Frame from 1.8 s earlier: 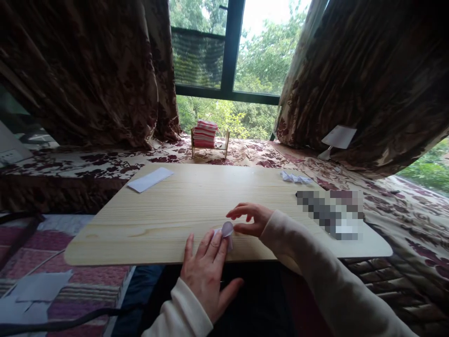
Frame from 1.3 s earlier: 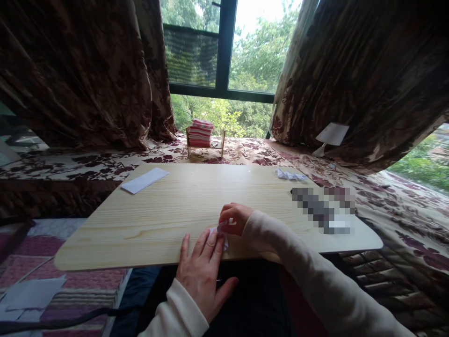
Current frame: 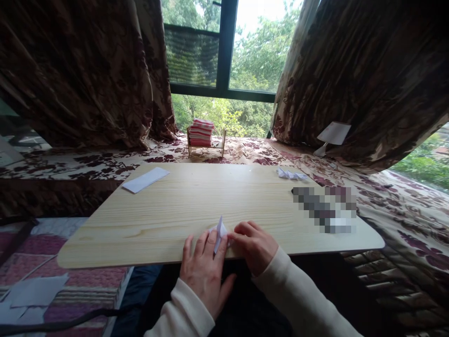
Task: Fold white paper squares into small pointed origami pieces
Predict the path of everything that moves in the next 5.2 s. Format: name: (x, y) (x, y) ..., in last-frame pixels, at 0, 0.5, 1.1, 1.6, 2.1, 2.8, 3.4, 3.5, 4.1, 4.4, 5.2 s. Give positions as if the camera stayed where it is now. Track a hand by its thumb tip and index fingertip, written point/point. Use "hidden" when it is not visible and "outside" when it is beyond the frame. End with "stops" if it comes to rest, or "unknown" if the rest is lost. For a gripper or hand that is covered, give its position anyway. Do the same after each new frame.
left hand: (234, 270)/(227, 237) (229, 271)/(230, 239) (221, 272)/(225, 241) (209, 238)/(221, 230) (207, 245)/(221, 235) (229, 259)/(231, 236) (230, 263)/(227, 236) (229, 263)/(227, 236) (232, 267)/(227, 234) stops
right hand: (236, 241)/(226, 239) (226, 233)/(222, 228) (235, 243)/(224, 234) (234, 243)/(224, 234) (231, 234)/(225, 231) (232, 237)/(224, 232) (237, 233)/(221, 226) (236, 232)/(221, 227) (233, 229)/(223, 229) (230, 227)/(224, 229) (219, 228)/(216, 226)

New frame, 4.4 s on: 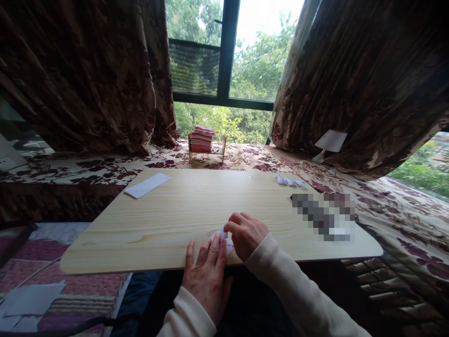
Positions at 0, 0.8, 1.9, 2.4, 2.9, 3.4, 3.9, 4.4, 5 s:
left hand: (234, 273)/(229, 240) (233, 273)/(227, 240) (232, 273)/(226, 240) (232, 271)/(227, 239) (233, 271)/(227, 241) (232, 269)/(227, 242) (221, 267)/(221, 243) (216, 243)/(221, 238) (216, 244)/(221, 239)
right hand: (232, 233)/(226, 235) (221, 233)/(218, 232) (222, 239)/(218, 239) (225, 241)/(219, 235) (223, 241)/(221, 238) (225, 238)/(221, 233) (227, 241)/(219, 233) (227, 240)/(219, 235) (235, 250)/(225, 241)

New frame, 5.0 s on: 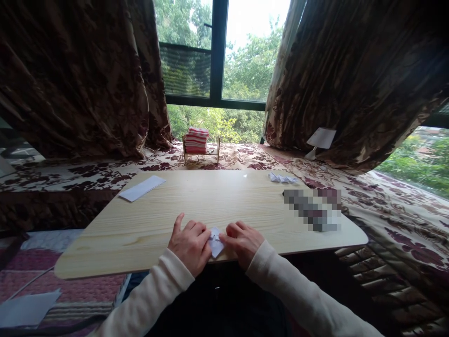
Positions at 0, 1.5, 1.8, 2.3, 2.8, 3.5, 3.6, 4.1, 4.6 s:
small folded white origami paper: (215, 243) (217, 243) (214, 243) (213, 243) (215, 241) (218, 259) (218, 262) (217, 267) (217, 224)
left hand: (209, 241)/(214, 236) (211, 242)/(215, 229) (205, 238)/(212, 230) (204, 251)/(209, 236) (204, 244)/(208, 230) (206, 248)/(206, 251) (205, 253)/(205, 254) (204, 259)/(204, 256) (211, 218)/(213, 223)
right hand: (228, 245)/(219, 237) (235, 238)/(224, 235) (222, 237)/(215, 234) (223, 240)/(218, 239) (228, 235)/(219, 228) (218, 245)/(216, 239) (217, 248)/(213, 240) (217, 253)/(211, 246) (217, 216)/(216, 219)

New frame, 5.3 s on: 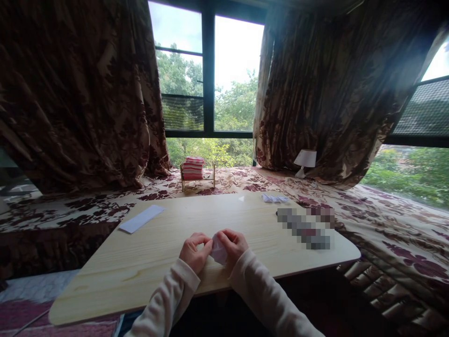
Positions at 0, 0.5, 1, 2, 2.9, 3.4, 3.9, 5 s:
small folded white origami paper: (218, 250) (212, 245) (211, 245) (212, 246) (211, 248) (210, 252) stops
left hand: (212, 242)/(215, 249) (210, 232)/(212, 236) (207, 232)/(210, 235) (209, 235)/(212, 242) (207, 236)/(209, 244) (210, 236)/(211, 243) (212, 237)/(212, 243) (214, 239)/(216, 250)
right hand: (218, 232)/(217, 242) (217, 233)/(213, 238) (219, 239)/(216, 235) (217, 240)/(215, 239) (221, 245)/(214, 237) (218, 245)/(211, 244) (213, 247)/(209, 247) (215, 242)/(217, 247)

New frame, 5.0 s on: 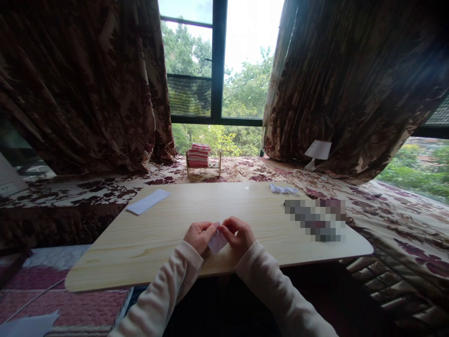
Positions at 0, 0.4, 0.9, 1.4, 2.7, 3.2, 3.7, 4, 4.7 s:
small folded white origami paper: (217, 240) (217, 237) (216, 235) (218, 236) (221, 231) stops
left hand: (220, 224)/(221, 235) (218, 228)/(218, 235) (220, 227)/(221, 233) (221, 231)/(222, 231) (209, 222)/(215, 219) (212, 225)/(219, 222) (216, 226)/(222, 223) stops

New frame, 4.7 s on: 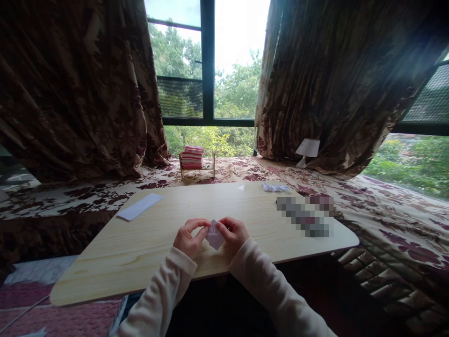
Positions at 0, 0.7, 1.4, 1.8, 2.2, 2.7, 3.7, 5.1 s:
small folded white origami paper: (215, 235) (216, 235) (215, 236) (215, 236) (216, 237) (216, 236) (218, 245) (214, 223)
left hand: (209, 227)/(211, 226) (211, 227)/(213, 225) (213, 225)/(212, 225) (212, 225)/(211, 223) (213, 227)/(213, 231) (211, 228)/(215, 230) (217, 234)/(214, 241) (210, 226)/(210, 231)

